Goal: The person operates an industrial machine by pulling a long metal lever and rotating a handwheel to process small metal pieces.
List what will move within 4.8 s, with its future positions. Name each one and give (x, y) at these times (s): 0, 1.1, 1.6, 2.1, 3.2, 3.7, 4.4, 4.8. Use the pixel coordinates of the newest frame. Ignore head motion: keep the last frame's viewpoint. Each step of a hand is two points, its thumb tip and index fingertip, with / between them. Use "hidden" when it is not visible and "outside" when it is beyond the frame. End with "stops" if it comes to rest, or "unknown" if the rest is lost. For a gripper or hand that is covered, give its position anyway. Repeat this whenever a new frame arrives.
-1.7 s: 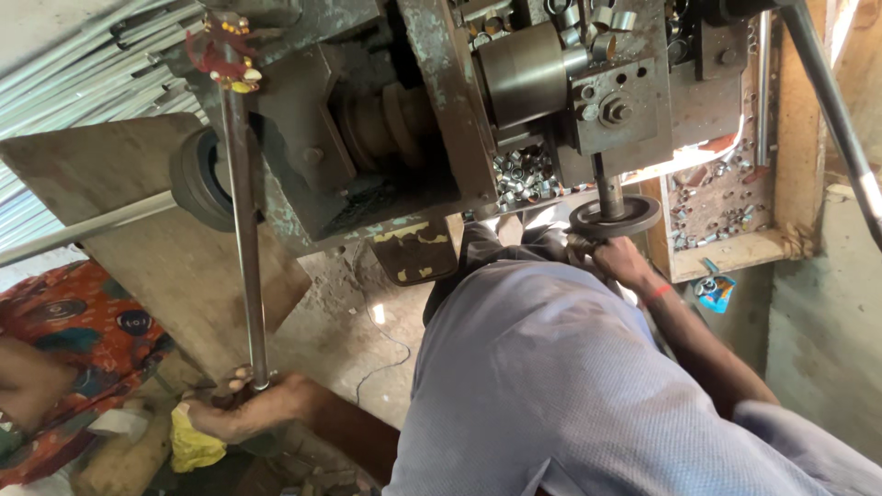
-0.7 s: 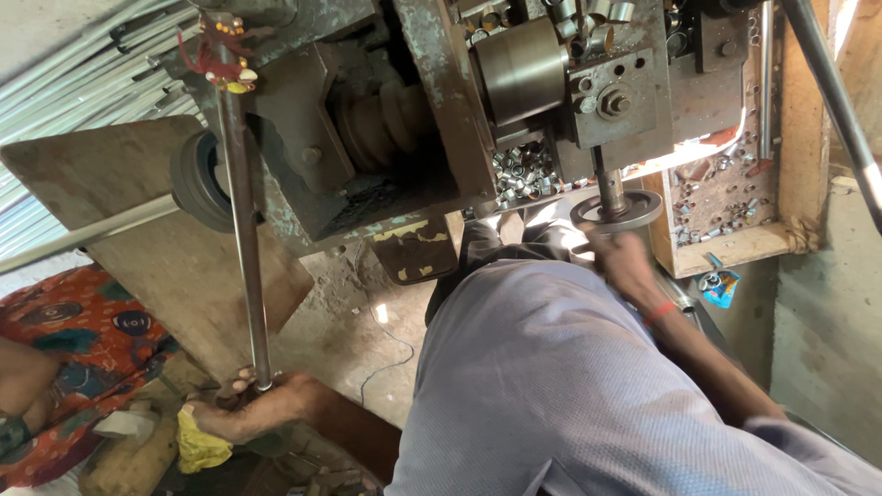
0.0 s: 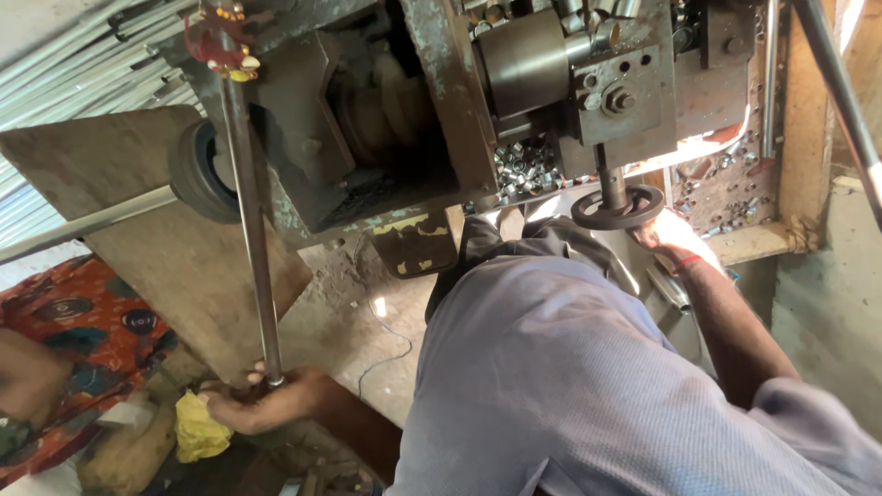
left hand: (247, 376)/(214, 400) (203, 412)/(194, 382) (218, 388)/(192, 392) (211, 409)/(190, 399) (198, 404)/(202, 377) (202, 402)/(195, 376) (261, 364)/(218, 396) (225, 379)/(220, 381)
right hand: (594, 213)/(584, 197) (685, 186)/(650, 179) (576, 222)/(583, 236) (594, 233)/(594, 238) (691, 182)/(662, 180) (638, 195)/(622, 229) (585, 210)/(587, 202) (623, 219)/(611, 215)

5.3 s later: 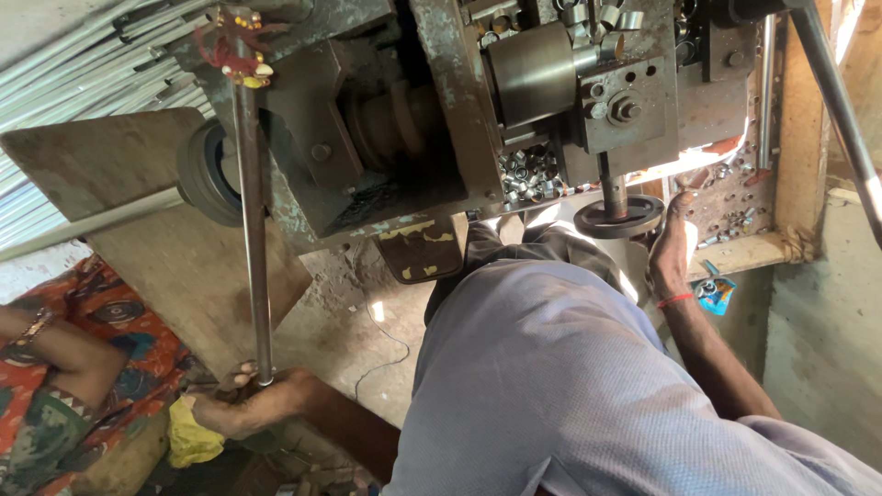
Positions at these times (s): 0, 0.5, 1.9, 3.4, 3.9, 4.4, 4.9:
left hand: (237, 372)/(196, 399) (236, 373)/(202, 392) (242, 367)/(200, 396) (208, 403)/(202, 387) (184, 401)/(212, 384) (201, 405)/(196, 379) (227, 376)/(192, 393)
right hand: (688, 201)/(654, 195) (704, 187)/(661, 197) (605, 228)/(601, 223) (604, 251)/(588, 242) (599, 233)/(582, 238) (658, 203)/(626, 222) (694, 183)/(671, 173)

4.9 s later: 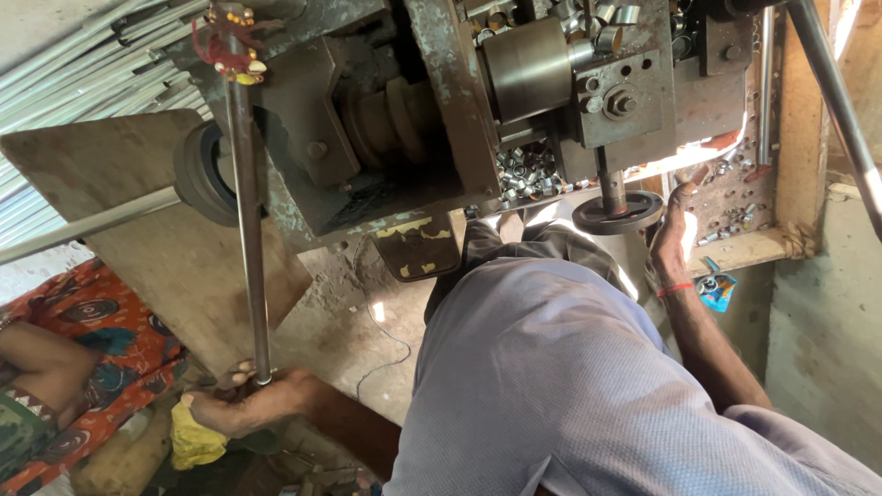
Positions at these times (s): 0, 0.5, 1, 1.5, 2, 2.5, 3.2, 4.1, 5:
left hand: (227, 377)/(193, 395) (202, 403)/(192, 384) (266, 371)/(222, 396) (193, 402)/(207, 377) (190, 400)/(214, 382) (190, 400)/(209, 381) (244, 369)/(206, 398) (197, 403)/(202, 377) (193, 402)/(215, 380)
right hand: (693, 180)/(670, 170) (590, 216)/(588, 215) (606, 213)/(605, 203) (618, 220)/(610, 223) (695, 187)/(639, 192) (662, 189)/(639, 225) (582, 229)/(588, 230) (636, 204)/(618, 232) (571, 223)/(575, 227)

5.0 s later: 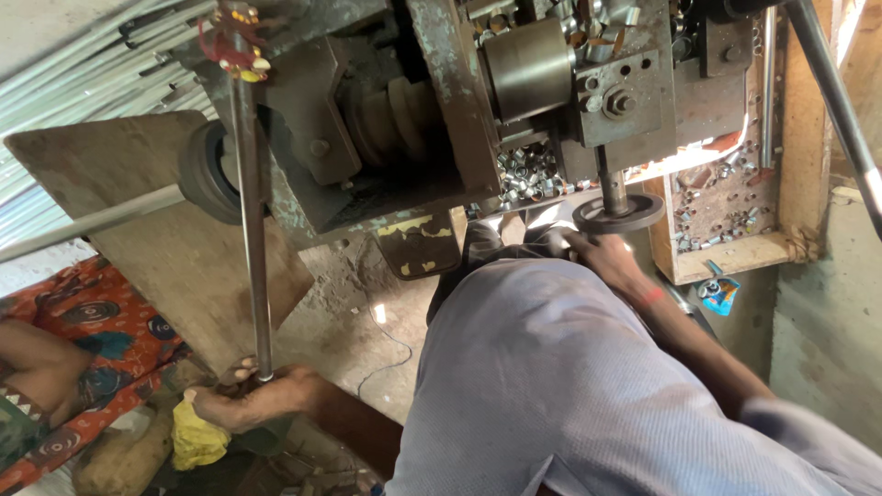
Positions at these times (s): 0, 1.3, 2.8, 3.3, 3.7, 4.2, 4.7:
left hand: (195, 400)/(217, 379) (189, 401)/(210, 384) (249, 383)/(214, 398) (193, 397)/(212, 381) (222, 386)/(196, 388) (205, 401)/(188, 382) (192, 395)/(215, 386)
right hand: (573, 225)/(577, 229) (599, 226)/(592, 244) (595, 217)/(594, 215) (619, 224)/(608, 220) (665, 197)/(634, 220) (697, 174)/(659, 197) (618, 208)/(613, 209)

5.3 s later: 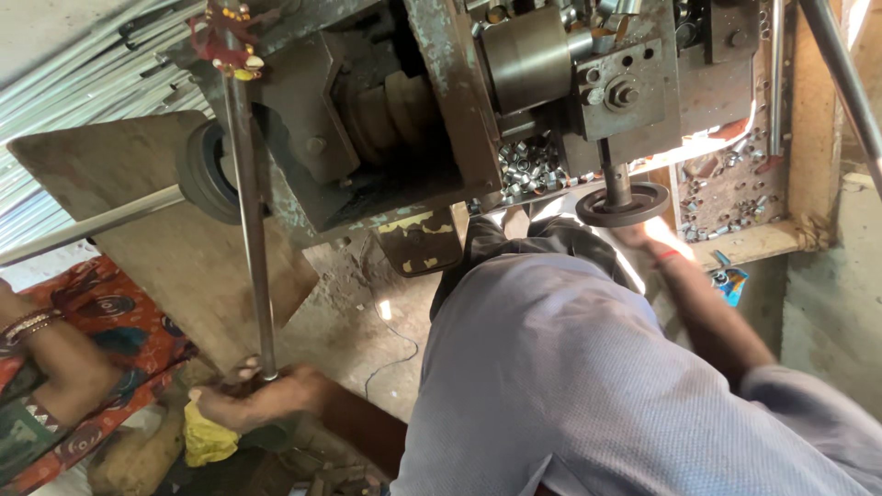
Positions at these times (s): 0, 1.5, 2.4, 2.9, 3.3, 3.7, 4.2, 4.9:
left hand: (207, 391)/(226, 377) (206, 401)/(214, 380) (205, 402)/(219, 379) (219, 401)/(206, 392) (218, 395)/(199, 387) (201, 399)/(229, 381) (212, 399)/(201, 395) (197, 396)/(223, 382)
right hand: (593, 220)/(586, 209) (580, 224)/(582, 235) (613, 223)/(597, 218) (676, 187)/(641, 206) (699, 167)/(659, 177) (612, 210)/(605, 235) (595, 230)/(588, 231) (618, 219)/(611, 214)

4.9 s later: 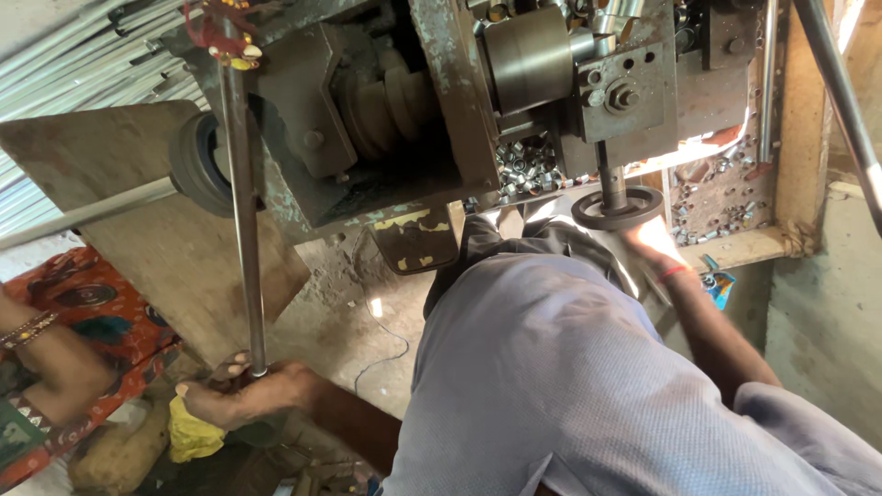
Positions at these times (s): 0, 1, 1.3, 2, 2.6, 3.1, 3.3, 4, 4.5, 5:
left hand: (183, 391)/(210, 377) (185, 391)/(213, 376) (189, 392)/(216, 377) (186, 394)/(212, 376) (193, 393)/(198, 380) (185, 393)/(211, 379) (184, 390)/(213, 378) (230, 376)/(203, 382) (182, 388)/(210, 377) (183, 392)/(203, 373)
right hand: (611, 221)/(604, 215) (610, 209)/(603, 225) (644, 206)/(629, 207) (598, 223)/(592, 227) (680, 190)/(648, 192) (690, 179)/(648, 189) (567, 223)/(580, 242) (595, 202)/(597, 196) (596, 227)/(591, 223) (691, 178)/(669, 166)

